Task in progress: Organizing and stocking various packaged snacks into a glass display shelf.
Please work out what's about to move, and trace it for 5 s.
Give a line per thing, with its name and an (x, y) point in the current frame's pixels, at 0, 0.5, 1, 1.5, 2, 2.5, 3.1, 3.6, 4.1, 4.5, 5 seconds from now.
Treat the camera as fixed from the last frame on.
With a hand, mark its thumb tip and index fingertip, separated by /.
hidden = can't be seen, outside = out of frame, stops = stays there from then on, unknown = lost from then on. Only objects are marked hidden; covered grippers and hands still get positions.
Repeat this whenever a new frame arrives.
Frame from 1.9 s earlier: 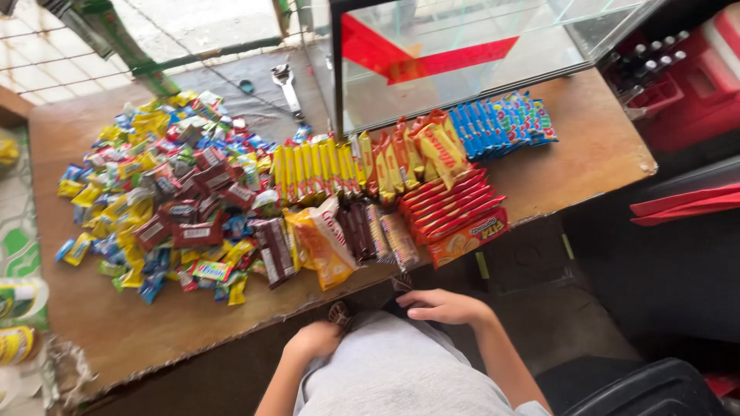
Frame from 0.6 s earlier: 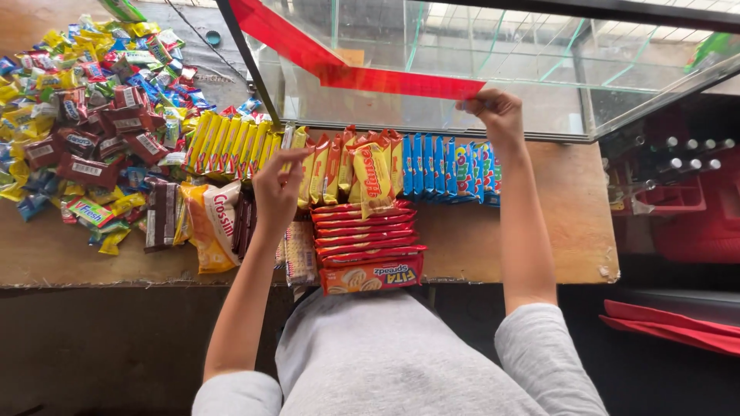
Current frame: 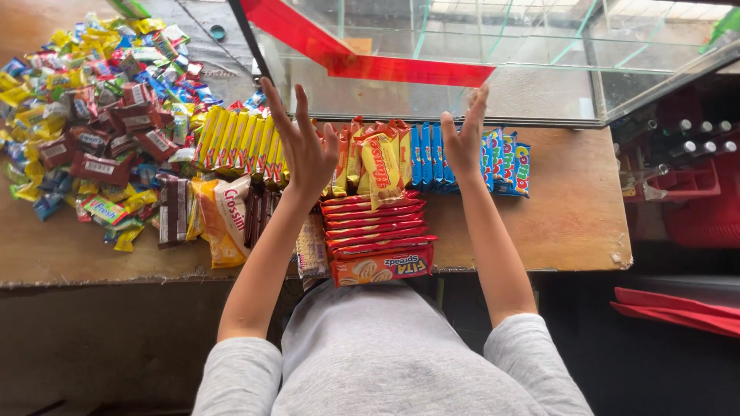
sliding glass door with red tape: (376, 61) (370, 57) (473, 60) (540, 55) (598, 59) (585, 67) stops
stack of red Fita cracker packs: (377, 237) (377, 237) (377, 237) (377, 237) (377, 237) (377, 237) (377, 237) (377, 237) (377, 237) (358, 231) (360, 234)
yellow-orange Hansel biscuit pack: (380, 166) (380, 166) (380, 166) (380, 166) (380, 166) (380, 166) (383, 161) (296, 203) (299, 208) (281, 195) (279, 216)
left hand: (324, 122)/(298, 84) (311, 112)/(309, 83) (351, 120)/(354, 100) (440, 123)/(418, 68) (504, 130)/(477, 71) (442, 200)/(456, 185) (294, 216)/(301, 206) (275, 195)/(284, 178) (209, 147)/(200, 128) (288, 188)/(282, 173) (285, 206)/(278, 192)
right hand: (444, 113)/(487, 81) (456, 85)/(465, 88) (555, 87)/(560, 88) (567, 125)/(579, 115) (567, 142)/(566, 136) (512, 179)/(509, 173) (372, 187)/(379, 166) (314, 209)/(312, 192) (301, 232)/(301, 212) (358, 293)/(341, 210) (371, 264)/(358, 199)

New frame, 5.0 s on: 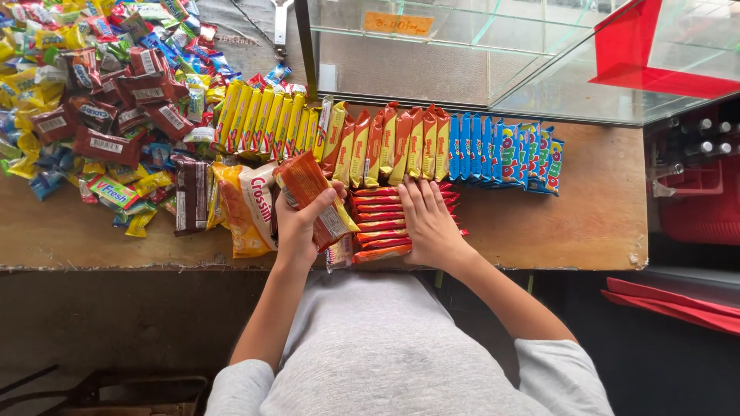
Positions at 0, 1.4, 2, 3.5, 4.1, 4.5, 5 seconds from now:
stack of red Fita cracker packs: (395, 222) (509, 219) (613, 173) (596, 173) stops
yellow-orange Hansel biscuit pack: (314, 199) (373, 200) (363, 206) (241, 188) (222, 180) (210, 182) (289, 183)
left hand: (334, 192)/(323, 176) (380, 189)/(372, 172) (369, 193)/(360, 177) (237, 173)/(252, 159) (222, 165)/(237, 150) (207, 165)/(232, 152) (301, 194)/(311, 193)
right hand: (405, 254)/(401, 186) (503, 261)/(550, 184) (577, 181)/(666, 154) (324, 150)/(363, 113) (318, 158)/(352, 124) (345, 167)/(343, 168) (362, 144)/(384, 112)

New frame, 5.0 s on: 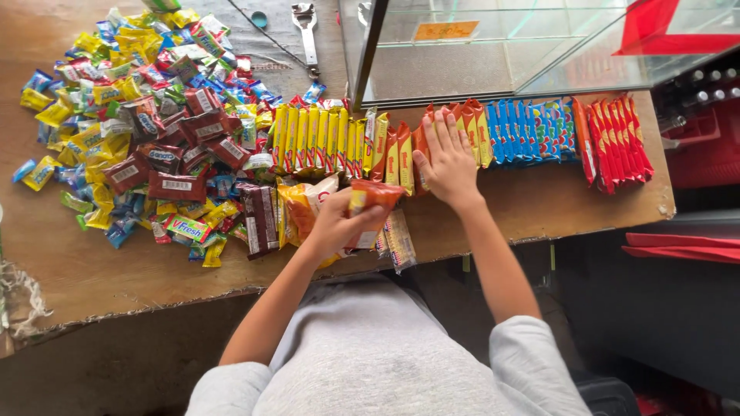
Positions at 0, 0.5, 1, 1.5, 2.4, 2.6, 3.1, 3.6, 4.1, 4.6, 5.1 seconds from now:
yellow-orange Hansel biscuit pack: (372, 201) (374, 187) (396, 190) (430, 167) (439, 149) (439, 131) (429, 98) (386, 28) outside outside outside
left hand: (376, 208)/(380, 206) (372, 181)/(385, 171) (363, 175)/(375, 159) (405, 149)/(404, 136) (409, 122)/(387, 124) (398, 115)/(377, 109) (389, 106)/(378, 107) (395, 117)/(388, 108) (397, 127)/(395, 119) (395, 134)/(394, 126) (419, 163)/(409, 155)
right hand: (415, 151)/(429, 116) (401, 165)/(419, 121) (397, 172)/(426, 126) (433, 194)/(413, 168) (447, 162)/(450, 145) (448, 140)/(457, 127) (443, 112)/(442, 97) (393, 27)/outside (436, 2)/outside outside (461, 13)/outside

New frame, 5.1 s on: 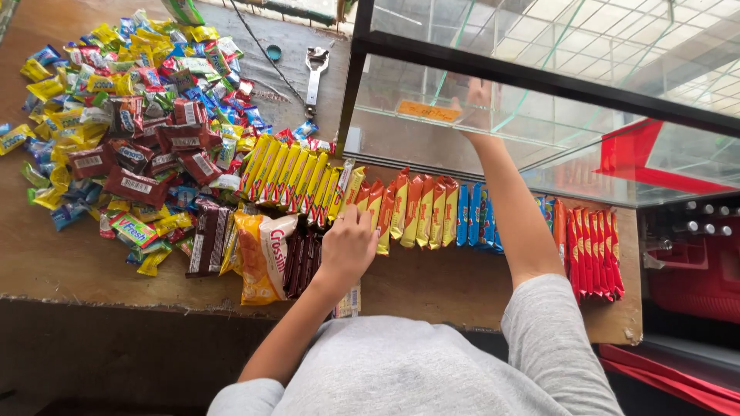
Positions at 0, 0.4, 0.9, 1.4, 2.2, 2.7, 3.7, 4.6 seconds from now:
yellow-orange Hansel biscuit pack: (465, 88) (470, 85) (476, 88) (476, 88) (464, 62) (476, 61) (470, 54) (478, 60)
yellow-orange Hansel biscuit pack: (360, 206) (364, 219) (392, 225) (462, 188) (535, 197) (478, 146) (470, 65) hidden
left hand: (379, 230)/(371, 219) (359, 251)/(358, 233) (347, 218)/(347, 217) (425, 148)/(430, 152) (458, 67)/(440, 40) (444, 63)/(456, 38) (447, 75)/(454, 37) (449, 86)/(434, 54)
right hand: (458, 99)/(471, 66) (454, 115)/(464, 74) (415, 219)/(414, 181) (461, 199)/(466, 176) (515, 196)/(471, 181) (479, 148)/(478, 127) (480, 88)/(477, 80) (400, 236)/(399, 220)

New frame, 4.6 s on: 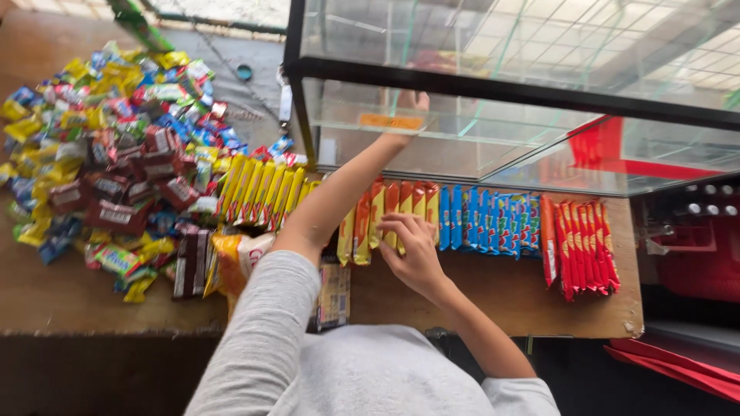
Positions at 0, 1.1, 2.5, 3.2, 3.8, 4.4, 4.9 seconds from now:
yellow-orange Hansel biscuit pack: (391, 210) (420, 216) (443, 121) (454, 101) (470, 91) stops
left hand: (425, 93)/(406, 64) (408, 250)/(413, 217) (422, 126)/(414, 116) (451, 99)/(424, 55) (351, 228)/(340, 219) (348, 229)/(332, 217) (349, 222)/(336, 217)
right hand: (382, 245)/(379, 230) (465, 207)/(460, 197) (469, 143)/(478, 126) (456, 194)/(460, 168) (374, 242)/(365, 229) (384, 247)/(359, 235) (402, 222)/(399, 216)

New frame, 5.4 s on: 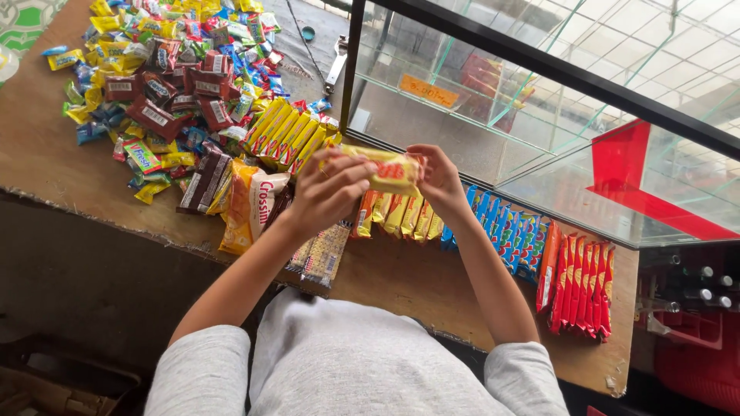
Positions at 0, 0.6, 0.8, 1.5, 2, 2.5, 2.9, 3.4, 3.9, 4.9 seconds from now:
yellow-orange Hansel biscuit pack: (372, 171) (465, 169) (462, 139) (489, 107) (484, 105) (491, 102) stops
yellow-orange Hansel biscuit pack: (365, 213) (365, 213) (365, 213) (365, 213) (367, 204) (433, 192) (445, 142) (485, 119) (486, 123) (480, 127)
yellow-orange Hansel biscuit pack: hidden hidden hidden hidden hidden (394, 199) (394, 199) (394, 199) (394, 199) (417, 193)
left hand: (371, 181)/(366, 182) (438, 171)/(441, 144) (443, 143)/(448, 127) (475, 111)/(483, 77) (473, 114)/(468, 73) (442, 144)/(440, 161) (427, 145)/(426, 129) (466, 120)/(458, 102) (495, 125)/(468, 59) (392, 170)/(398, 151)
right hand: (402, 182)/(404, 152) (464, 182)/(469, 166) (467, 189)/(464, 174) (451, 199)/(449, 189) (371, 224)/(351, 218) (449, 213)/(448, 211) (491, 188)/(498, 181) (474, 191)/(477, 186) (439, 192)/(443, 184) (435, 204)/(432, 195)

